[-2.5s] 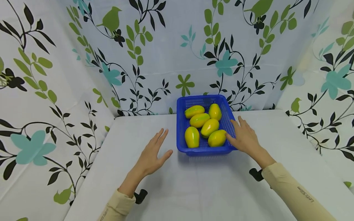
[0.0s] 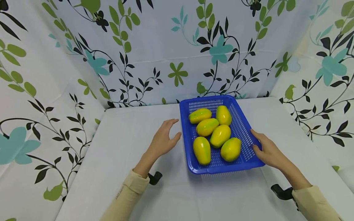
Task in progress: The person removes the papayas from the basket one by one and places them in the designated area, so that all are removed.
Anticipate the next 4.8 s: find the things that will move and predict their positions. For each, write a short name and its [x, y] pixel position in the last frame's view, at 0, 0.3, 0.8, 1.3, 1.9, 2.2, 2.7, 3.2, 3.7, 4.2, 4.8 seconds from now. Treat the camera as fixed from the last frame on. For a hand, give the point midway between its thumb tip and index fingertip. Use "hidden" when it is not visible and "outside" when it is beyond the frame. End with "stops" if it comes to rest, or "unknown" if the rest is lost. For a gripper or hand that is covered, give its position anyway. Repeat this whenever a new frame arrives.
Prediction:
blue plastic basket: [219, 134] [223, 139] [227, 142] [226, 142] stops
yellow papaya: [200, 116] [200, 116] [206, 121] [207, 120] [209, 120] [208, 119] [203, 115] [200, 109] [175, 109] [178, 119] [180, 122]
left hand: [177, 126] [190, 116] [200, 115] [205, 119] [209, 121] [208, 121] [202, 117] [197, 111] [174, 110] [175, 118] [178, 116]
right hand: [249, 138] [253, 142] [256, 146] [251, 142] [247, 143] [246, 143] [247, 145] stops

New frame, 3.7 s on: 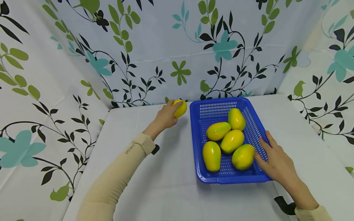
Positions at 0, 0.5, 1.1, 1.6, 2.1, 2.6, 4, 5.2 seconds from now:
yellow papaya: [178, 109] [181, 119] [183, 122] [186, 124] stops
yellow papaya: [212, 156] [212, 156] [212, 156] [212, 156] [212, 156] [212, 156] [214, 159] [208, 140]
left hand: [177, 110] [179, 118] [181, 116] [189, 110] [198, 116] [211, 137] [217, 160] [210, 140]

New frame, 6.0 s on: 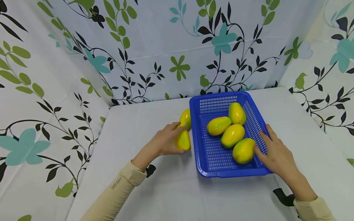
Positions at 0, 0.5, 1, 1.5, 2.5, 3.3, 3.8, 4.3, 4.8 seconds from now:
yellow papaya: [183, 139] [188, 144] [189, 142] [192, 147] stops
left hand: [184, 139] [190, 145] [191, 141] [185, 133] [209, 115] [219, 123] [220, 124] [217, 124] [213, 122]

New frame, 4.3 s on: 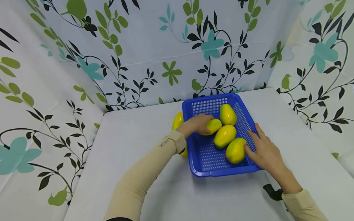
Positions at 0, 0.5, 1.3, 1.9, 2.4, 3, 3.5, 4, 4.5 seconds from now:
yellow papaya: [210, 127] [209, 125] [172, 133] [172, 155] [180, 164] [184, 170] stops
left hand: [209, 125] [205, 124] [169, 132] [168, 152] [175, 160] [180, 164] [178, 163] [174, 147] [183, 118]

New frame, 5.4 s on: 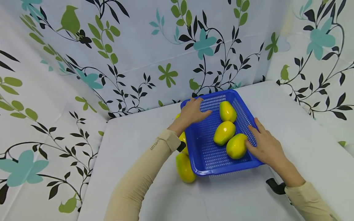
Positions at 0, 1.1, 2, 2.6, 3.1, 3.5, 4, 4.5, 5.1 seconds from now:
yellow papaya: [227, 112] [229, 114] [233, 108] [221, 104] [183, 101] [164, 109] [163, 119] [166, 123] [167, 124]
left hand: [204, 105] [230, 112] [233, 109] [222, 106] [183, 102] [165, 110] [163, 120] [166, 124] [167, 123]

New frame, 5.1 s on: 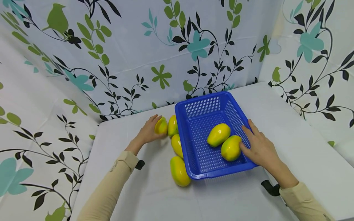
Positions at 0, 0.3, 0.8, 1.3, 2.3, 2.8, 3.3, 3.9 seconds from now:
yellow papaya: [218, 135] [218, 135] [218, 135] [218, 135] [219, 135] [219, 136] [220, 135] [219, 128]
left hand: [161, 125] [165, 120] [184, 110] [212, 103] [223, 129] [224, 132] [225, 132] [222, 123]

